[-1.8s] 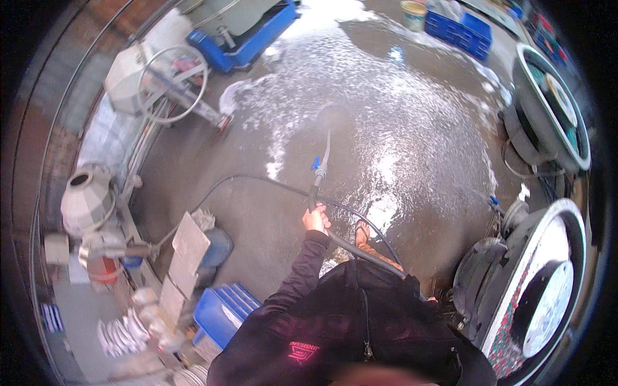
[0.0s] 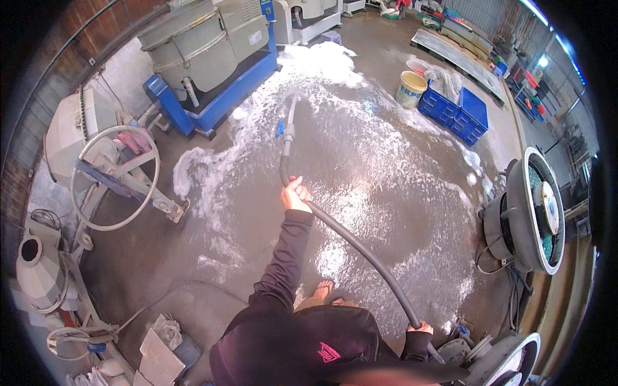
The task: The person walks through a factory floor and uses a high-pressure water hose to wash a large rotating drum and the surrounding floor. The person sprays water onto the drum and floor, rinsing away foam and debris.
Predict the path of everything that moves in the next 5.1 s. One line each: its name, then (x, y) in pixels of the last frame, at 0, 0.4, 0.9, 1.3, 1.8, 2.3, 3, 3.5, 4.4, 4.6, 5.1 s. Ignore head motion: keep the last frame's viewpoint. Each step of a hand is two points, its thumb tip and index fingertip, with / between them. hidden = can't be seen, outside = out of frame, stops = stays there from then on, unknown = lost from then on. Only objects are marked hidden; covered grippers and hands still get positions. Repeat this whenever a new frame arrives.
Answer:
grey water hose with blue valve nozzle: (355, 243) (365, 222) (332, 238) (321, 206) (353, 225) (366, 259) (369, 268) (363, 256) (347, 264) (344, 265) (378, 294)
left hand: (300, 177)/(293, 179) (313, 155)/(306, 156) (282, 195)/(282, 196) (318, 158)/(311, 161) (366, 181)/(361, 182) (388, 215)/(385, 221) (396, 216)/(389, 225) (382, 201)/(377, 204) (382, 231)/(382, 229) (373, 225)/(374, 222) (391, 224)/(384, 219)
right hand: (413, 322)/(416, 323) (416, 311)/(420, 310) (395, 307)/(401, 308) (340, 295)/(348, 305) (323, 318)/(322, 323) (320, 340)/(318, 347) (322, 346)/(321, 353) (333, 337)/(334, 342) (312, 351)/(315, 358) (309, 350)/(312, 357) (352, 364)/(351, 369)

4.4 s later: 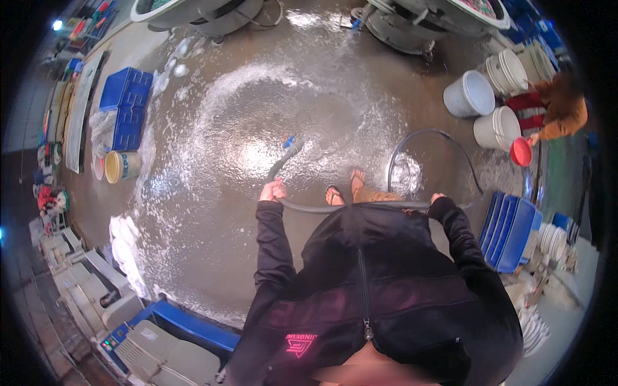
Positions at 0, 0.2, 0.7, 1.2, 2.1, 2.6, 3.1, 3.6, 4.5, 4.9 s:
grey water hose with blue valve nozzle: (328, 209) (331, 212) (351, 163) (375, 135) (349, 124) (309, 115) (299, 92) (314, 93) (361, 104) (354, 90)
left hand: (280, 180)/(277, 180) (276, 190)/(273, 190) (268, 166)/(265, 178) (276, 132)/(276, 140) (254, 147)/(251, 146) (207, 130)/(210, 135) (208, 114)/(211, 113) (213, 121)/(215, 123) (268, 112)/(273, 120) (270, 102)/(268, 107)
right hand: (429, 211)/(434, 203) (428, 216)/(435, 208) (437, 171)/(441, 167) (452, 158)/(455, 156) (431, 132)/(436, 126) (387, 120)/(389, 116) (382, 103)/(388, 102) (394, 100)/(399, 99) (436, 123)/(439, 122) (438, 105)/(442, 99)

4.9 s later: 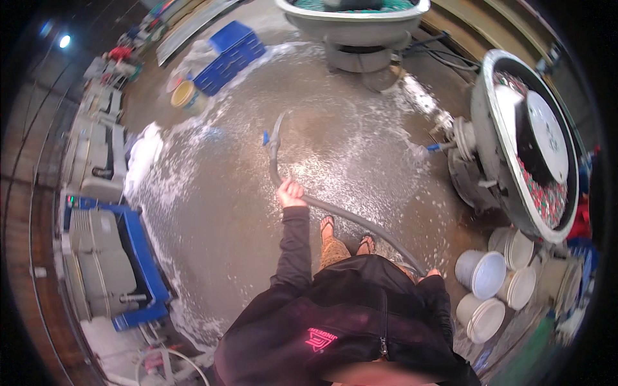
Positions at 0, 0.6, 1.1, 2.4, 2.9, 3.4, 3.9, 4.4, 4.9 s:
grey water hose with blue valve nozzle: (357, 219) (325, 156) (259, 146) (191, 165) (185, 162) (153, 163) (156, 178) (200, 244) (192, 281)
left hand: (289, 178)/(283, 181) (252, 118)/(248, 121) (197, 132)/(195, 136) (129, 153)/(128, 158) (136, 159)/(135, 164) (117, 160)/(116, 164) (121, 184)/(121, 189) (172, 282)/(175, 286) (165, 314)/(168, 318)
right hand: (419, 279)/(430, 275) (400, 227)/(408, 228) (340, 190)/(351, 185) (271, 187)/(286, 184) (249, 177)/(266, 176) (199, 174)/(214, 170) (199, 179)/(213, 174) (251, 198)/(254, 188) (242, 227)/(246, 218)

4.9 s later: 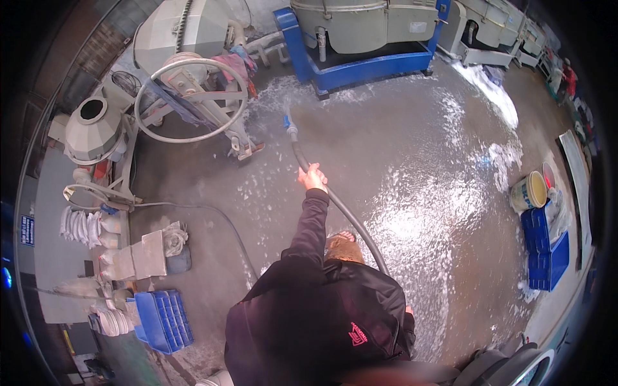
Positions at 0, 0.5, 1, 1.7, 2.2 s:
grey water hose with blue valve nozzle: (360, 229) (339, 192) (377, 193) (380, 276) (350, 334)
left hand: (316, 164)/(309, 164) (309, 134)/(309, 135) (393, 131)/(389, 127) (430, 231)/(427, 221) (416, 316)/(415, 310)
right hand: (396, 307)/(402, 309) (385, 279)/(389, 282) (349, 300)/(355, 309) (315, 330)/(313, 338) (276, 355)/(272, 359)

